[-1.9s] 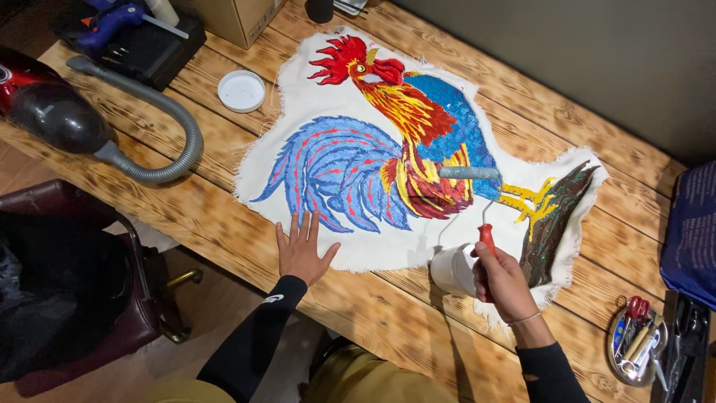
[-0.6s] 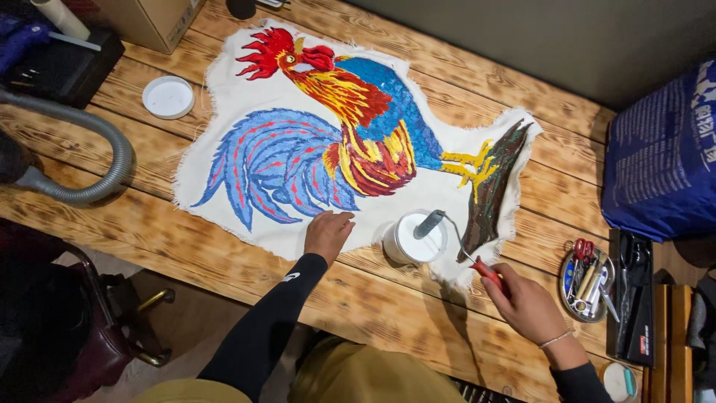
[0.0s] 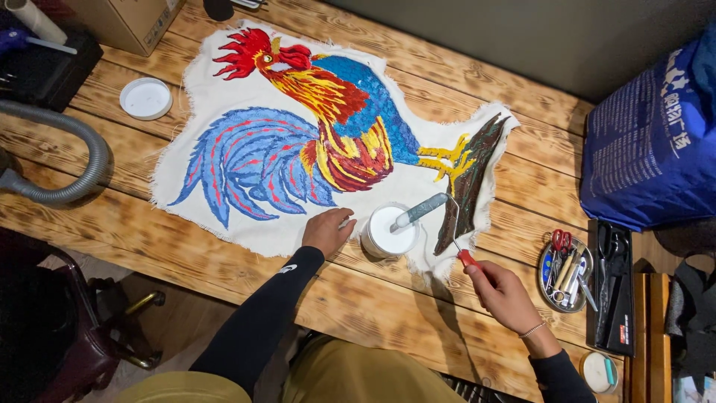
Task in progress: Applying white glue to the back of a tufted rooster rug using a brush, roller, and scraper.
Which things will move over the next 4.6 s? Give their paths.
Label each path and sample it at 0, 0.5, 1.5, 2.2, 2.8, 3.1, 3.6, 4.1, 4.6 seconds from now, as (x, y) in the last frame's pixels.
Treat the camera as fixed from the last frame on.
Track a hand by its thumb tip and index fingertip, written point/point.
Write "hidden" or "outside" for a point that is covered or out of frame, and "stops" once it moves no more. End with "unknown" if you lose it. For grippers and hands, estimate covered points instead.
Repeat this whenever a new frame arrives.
small paint roller with red handle: (462, 254) (466, 260) (438, 169) (378, 123) (373, 110) (367, 120) (354, 115) (345, 103) (360, 108)
left hand: (353, 222)/(351, 214) (346, 217)/(345, 208) (353, 237)/(361, 217) (338, 159)/(334, 163) (312, 123)/(306, 102) (308, 128)/(307, 109) (297, 114)/(290, 93) (284, 107)/(278, 91) (284, 99)/(282, 90)
right hand: (470, 270)/(467, 277) (485, 265)/(463, 277) (445, 172)/(435, 189) (383, 130)/(381, 136) (376, 118)/(373, 129) (373, 128)/(372, 136) (361, 123)/(361, 129) (352, 111)/(355, 117) (368, 110)/(369, 122)

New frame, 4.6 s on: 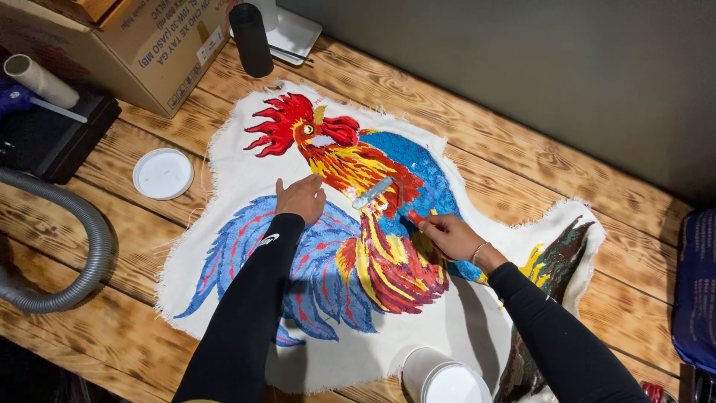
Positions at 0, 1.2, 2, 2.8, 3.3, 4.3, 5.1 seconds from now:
small paint roller with red handle: (411, 216) (393, 193) (400, 202) (401, 188) (376, 175) (417, 198) (403, 185)
left hand: (320, 191)/(319, 176) (305, 180)/(297, 169) stops
right hand: (421, 223)/(419, 230) (408, 202)/(408, 210) (410, 213)/(412, 210) (412, 196)/(410, 191) (387, 183)/(392, 178) (423, 211)/(430, 205) (413, 198)/(414, 198)

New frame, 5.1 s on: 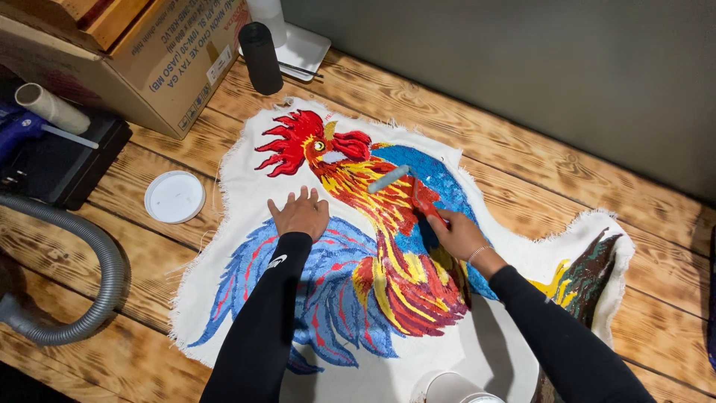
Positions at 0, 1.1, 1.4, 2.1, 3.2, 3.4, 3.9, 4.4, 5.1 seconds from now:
small paint roller with red handle: (421, 205) (412, 205) (456, 241) (429, 242) (452, 273) (444, 275) (454, 289) (451, 284) (470, 298)
right hand: (432, 219)/(432, 218) (424, 219)/(425, 211) (468, 252)/(464, 244) (437, 258)/(443, 248) (459, 286)/(459, 278) (454, 289)/(458, 284) (457, 301)/(460, 294) (460, 301)/(463, 293) (482, 312)/(476, 301)

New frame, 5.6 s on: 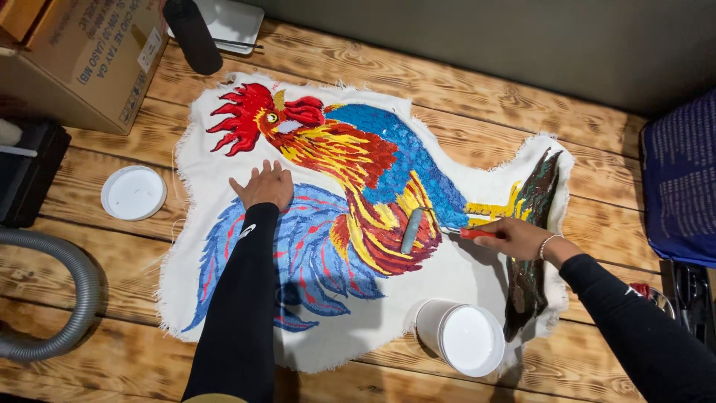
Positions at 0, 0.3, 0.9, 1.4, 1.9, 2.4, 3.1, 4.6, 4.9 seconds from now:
small paint roller with red handle: (463, 233) (442, 231) (483, 257) (452, 242) (452, 253) (544, 314) (557, 379) (462, 212) (484, 212)
left hand: (281, 174)/(274, 162) (280, 173)/(274, 162) (301, 180)/(282, 155) (398, 289)/(384, 223) (394, 290)/(376, 221) stops
right hand: (473, 242)/(469, 234) (453, 241)/(447, 235) (492, 266)/(489, 259) (462, 257)/(461, 253) (461, 267)/(462, 258) (553, 337)/(554, 317) outside/(566, 383) (467, 227)/(465, 222) (492, 229)/(488, 221)

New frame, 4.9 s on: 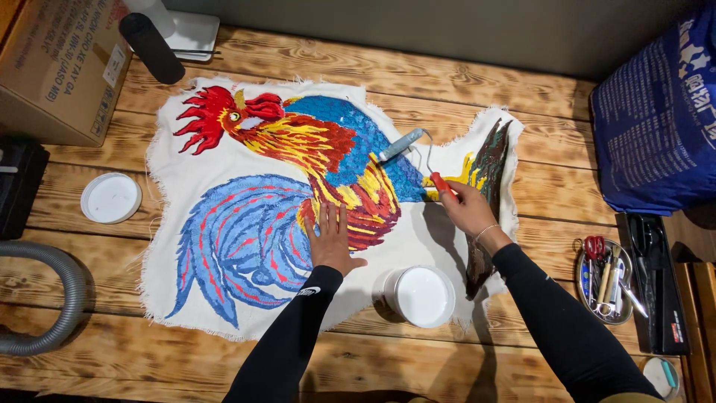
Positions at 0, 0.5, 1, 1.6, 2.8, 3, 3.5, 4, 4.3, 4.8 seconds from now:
small paint roller with red handle: (435, 178) (461, 208) (429, 183) (426, 188) (448, 224) (478, 255) (480, 317) (504, 319) (509, 321) (478, 233)
right hand: (443, 192)/(441, 187) (467, 225)/(468, 214) (435, 198)/(438, 191) (430, 203)/(432, 195) (455, 242)/(459, 226) (491, 275)/(485, 255) (500, 341)/(492, 311) (531, 334)/(522, 346) (538, 331)/(509, 341) (496, 247)/(493, 267)

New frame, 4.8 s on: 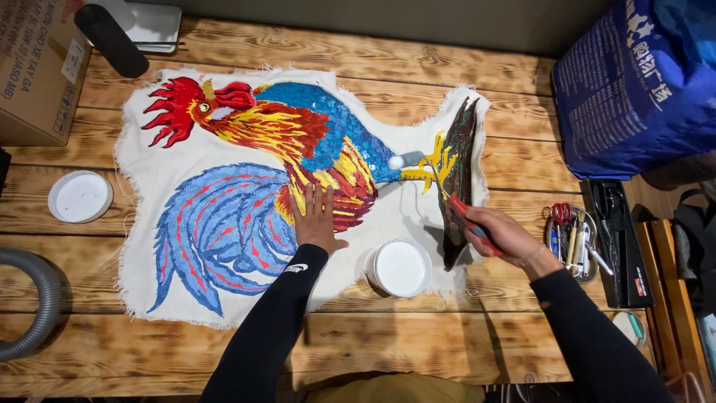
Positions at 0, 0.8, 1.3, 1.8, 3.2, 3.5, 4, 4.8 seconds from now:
small paint roller with red handle: (453, 200) (420, 184) (402, 169) (393, 165) (393, 156) (395, 169) (380, 163) (391, 175)
right hand: (471, 211)/(469, 231) (426, 196)/(432, 193) (408, 182)/(412, 174) (400, 176)/(404, 168) (398, 169)/(404, 172) (401, 182)/(404, 179) (386, 175)/(391, 170) (398, 188)/(402, 186)

